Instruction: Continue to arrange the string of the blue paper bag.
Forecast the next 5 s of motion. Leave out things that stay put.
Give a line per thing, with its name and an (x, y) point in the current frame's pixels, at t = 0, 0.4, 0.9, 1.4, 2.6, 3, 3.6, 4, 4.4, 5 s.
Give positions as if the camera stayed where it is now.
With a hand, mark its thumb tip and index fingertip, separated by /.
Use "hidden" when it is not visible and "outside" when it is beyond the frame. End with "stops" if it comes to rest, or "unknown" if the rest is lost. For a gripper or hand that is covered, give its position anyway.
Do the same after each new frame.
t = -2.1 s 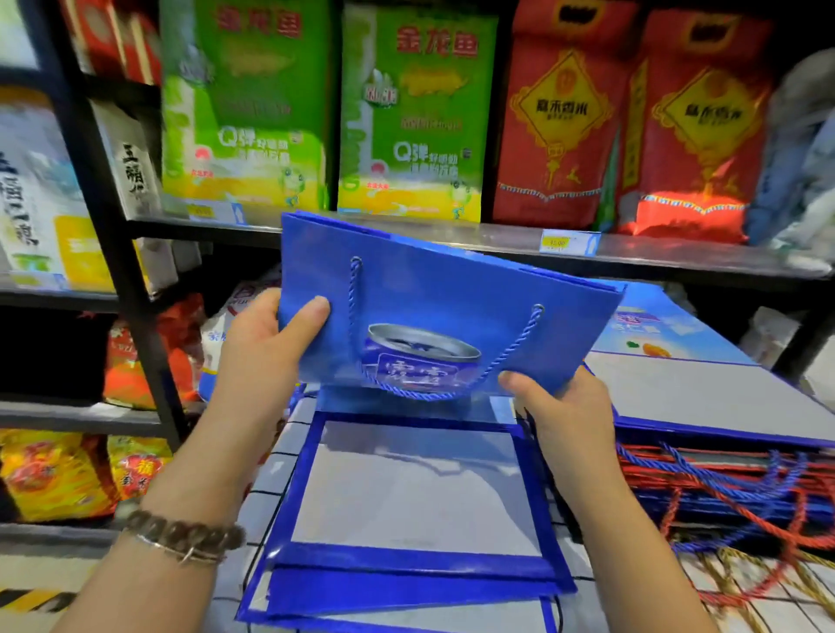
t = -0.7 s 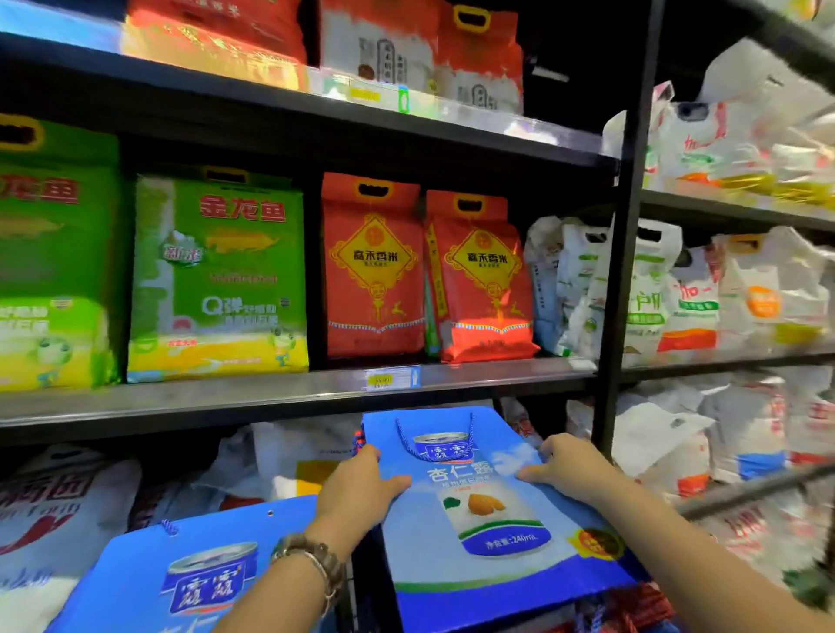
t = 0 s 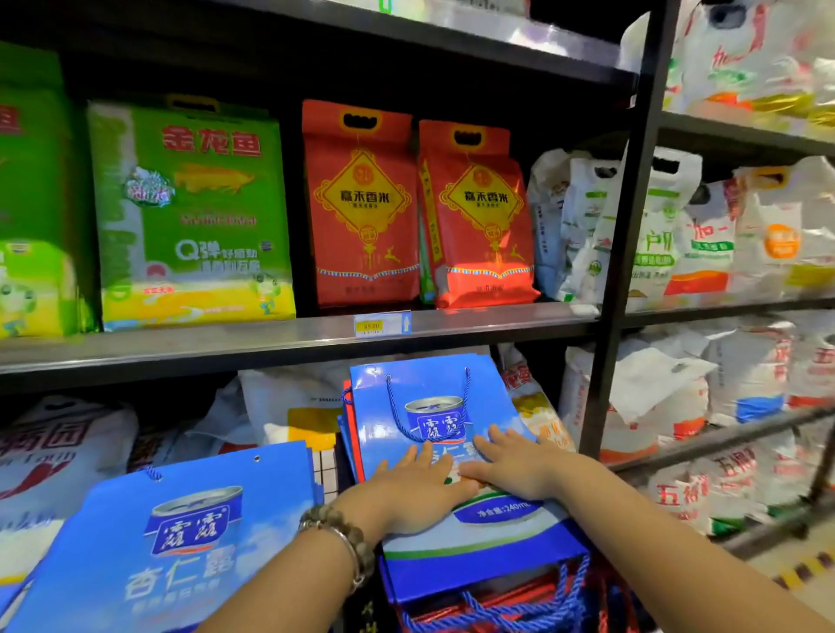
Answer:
blue paper gift bag with rope handles: (459, 470) (456, 452) (468, 430) stops
blue paper gift bag with rope handles: (170, 587) (170, 587) (170, 587) outside outside (130, 628) (109, 495) (92, 533) (62, 562) outside
left hand: (476, 482)/(453, 449) (469, 466)/(456, 444) (264, 551)/(264, 523) outside/(171, 585) outside/(197, 586) (158, 626)/(170, 569) (199, 582)/(204, 491) (143, 569)/(184, 491) (111, 585)/(161, 512) outside
right hand: (460, 466)/(468, 438) (464, 466)/(466, 436) (288, 454)/(296, 434) (187, 537)/(220, 500) (201, 508)/(239, 457) (231, 438)/(254, 422) (258, 465)/(272, 457) (194, 551)/(196, 545) (150, 551)/(180, 510) outside/(311, 606)

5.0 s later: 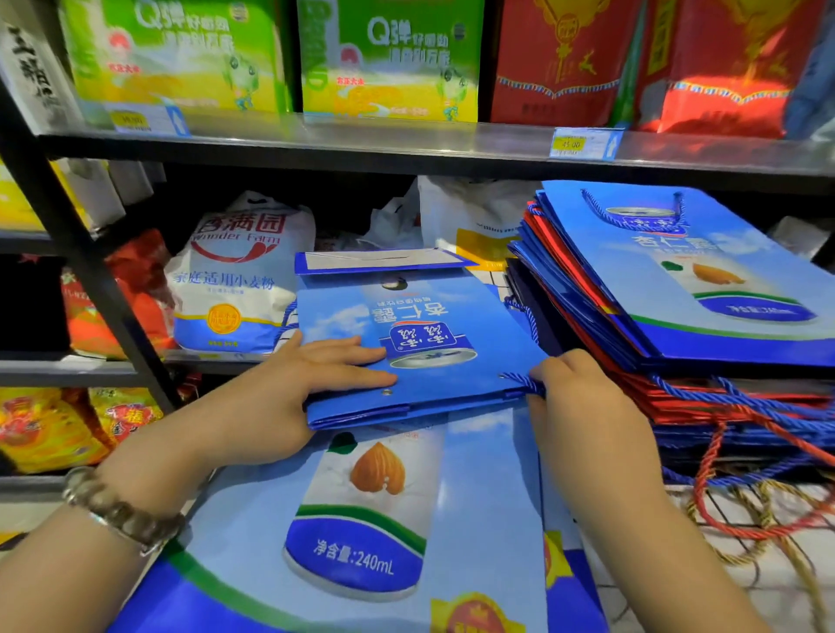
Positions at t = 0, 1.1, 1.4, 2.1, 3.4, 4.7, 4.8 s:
blue paper gift bag with rope handles: (411, 326) (399, 329) (399, 332) (403, 325) (406, 323) (426, 314) (431, 307)
left hand: (340, 419)/(404, 361) (421, 408)/(439, 420) (397, 308)/(411, 324) (375, 419)/(365, 379) (404, 396)/(405, 393) (388, 406)/(352, 424) (402, 434)/(364, 444)
right hand: (538, 398)/(534, 370) (447, 287)/(446, 252) (441, 324)/(444, 282) (371, 365)/(390, 390) (388, 389)/(386, 407) (445, 386)/(403, 340) (457, 369)/(415, 334)

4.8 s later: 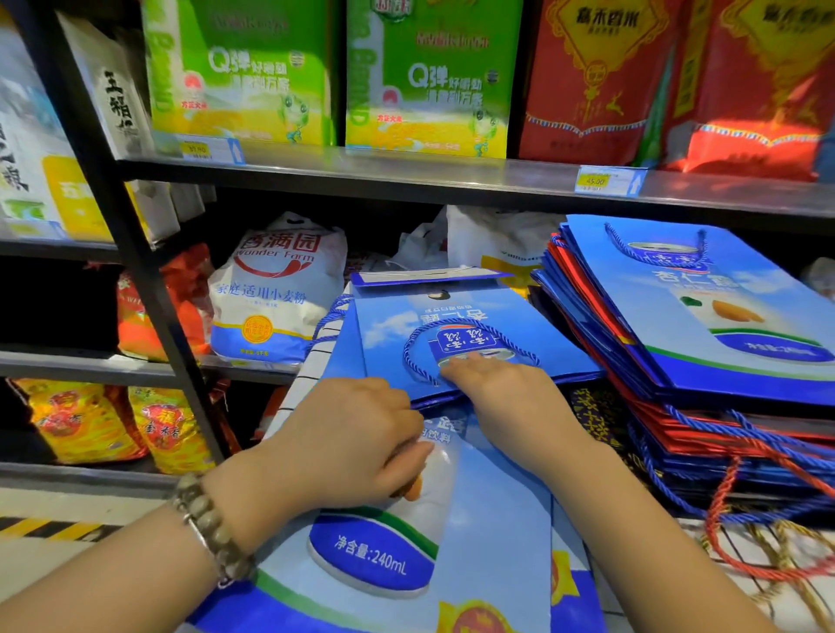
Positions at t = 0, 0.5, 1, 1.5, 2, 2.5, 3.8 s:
blue paper gift bag with rope handles: (454, 329) (429, 266) (487, 198) (446, 337) (451, 350) (452, 354) (457, 354)
left hand: (421, 445)/(385, 452) (482, 386)/(484, 365) (442, 308)/(455, 310) (392, 358)/(388, 326) (389, 400)/(391, 370) (395, 363)/(374, 361) (442, 415)/(446, 414)
right hand: (475, 389)/(437, 353) (503, 316)/(481, 271) (564, 267)/(571, 248) (437, 372)/(445, 370) (531, 336)/(520, 325) (536, 344)/(533, 309) (471, 451)/(472, 439)

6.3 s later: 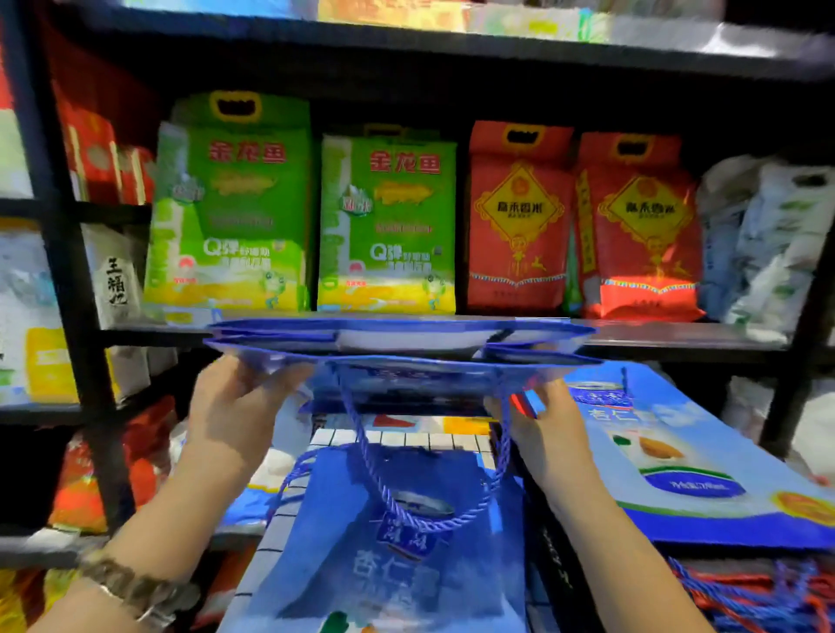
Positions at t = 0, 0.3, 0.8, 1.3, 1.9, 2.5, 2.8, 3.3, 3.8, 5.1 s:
blue paper gift bag with rope handles: (404, 359) (409, 396) (534, 385) (642, 438) (624, 454) (625, 452) (623, 434) (616, 430) stops
blue paper gift bag with rope handles: (391, 581) (391, 581) (391, 581) (391, 581) (391, 581) (391, 581) (391, 581) (377, 582) (335, 615) (382, 588)
left hand: (322, 353)/(302, 331) (344, 345)/(279, 255) (435, 306)/(457, 307) (613, 428)/(568, 405) (645, 479)/(604, 439) (622, 467)/(607, 464) (528, 503)/(509, 461) (460, 533)/(451, 518) (436, 512)/(437, 506) outside/(440, 597)
right hand: (485, 385)/(497, 372) (502, 341)/(513, 368) (626, 392)/(637, 334) (712, 440)/(723, 430) (622, 458)/(627, 444) (621, 459)/(624, 450) (614, 419)/(613, 412) (399, 493)/(423, 463) (428, 483)/(439, 479) (486, 589)/(490, 617)

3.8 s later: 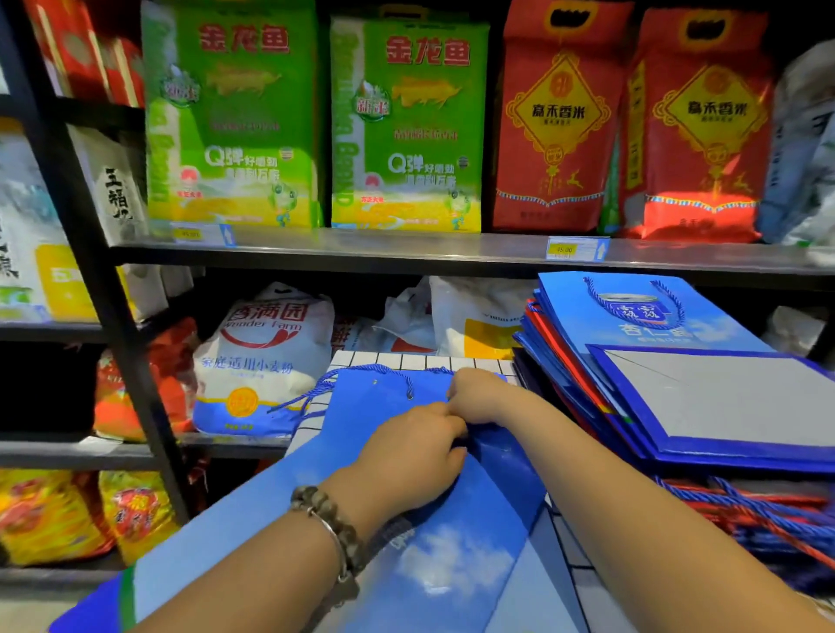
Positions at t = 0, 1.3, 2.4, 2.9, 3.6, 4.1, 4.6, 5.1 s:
blue paper gift bag with rope handles: (365, 522) (420, 471) (412, 487) (414, 502) (403, 506) (404, 513) (421, 492) (433, 503)
left hand: (462, 431)/(462, 426) (454, 583)/(469, 509) (406, 616)/(371, 516) outside/(381, 529) outside/(368, 601) (363, 614)/(372, 608) outside (384, 548)/(374, 534)
right hand: (452, 405)/(465, 400) (521, 504)/(525, 530) (431, 527)/(424, 562) (395, 597)/(386, 573) (386, 595)/(355, 603) (390, 618)/(343, 579) (380, 582)/(342, 531) (405, 632)/(416, 600)

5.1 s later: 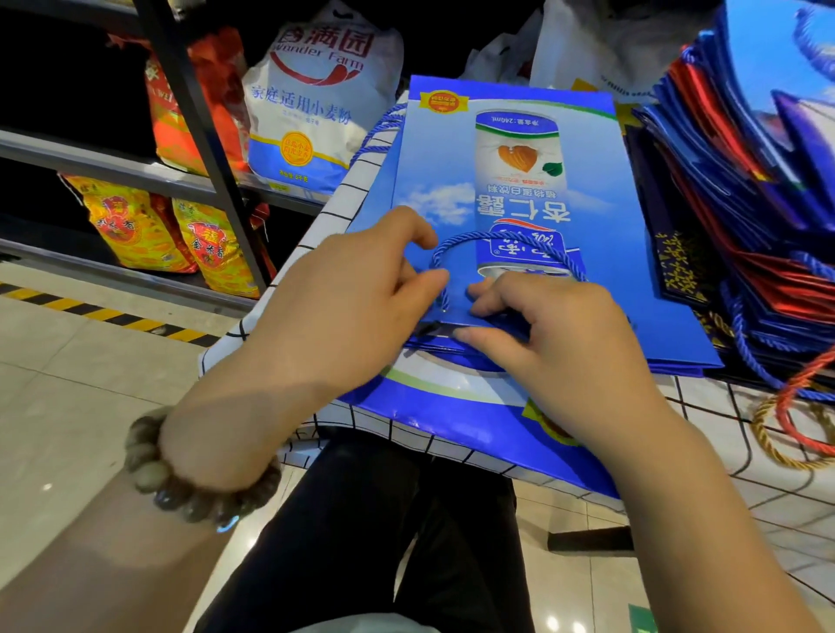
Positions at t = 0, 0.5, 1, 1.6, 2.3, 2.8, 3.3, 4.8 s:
blue paper gift bag with rope handles: (519, 211) (521, 211) (607, 85) (444, 205) (448, 218) (452, 210) (447, 219) (447, 226)
left hand: (448, 257)/(436, 246) (439, 241)/(432, 233) (610, 339)/(576, 143) (469, 358)/(493, 276) (666, 146)/(624, 226) (564, 266)/(527, 292) (584, 333)/(565, 299) (564, 344)/(509, 343)
right hand: (455, 332)/(467, 316) (436, 353)/(453, 309) (756, 17)/(690, 93) (626, 298)/(606, 315) (451, 292)/(471, 260) (607, 188)/(592, 226) (594, 301)/(616, 311) (559, 324)/(528, 315)

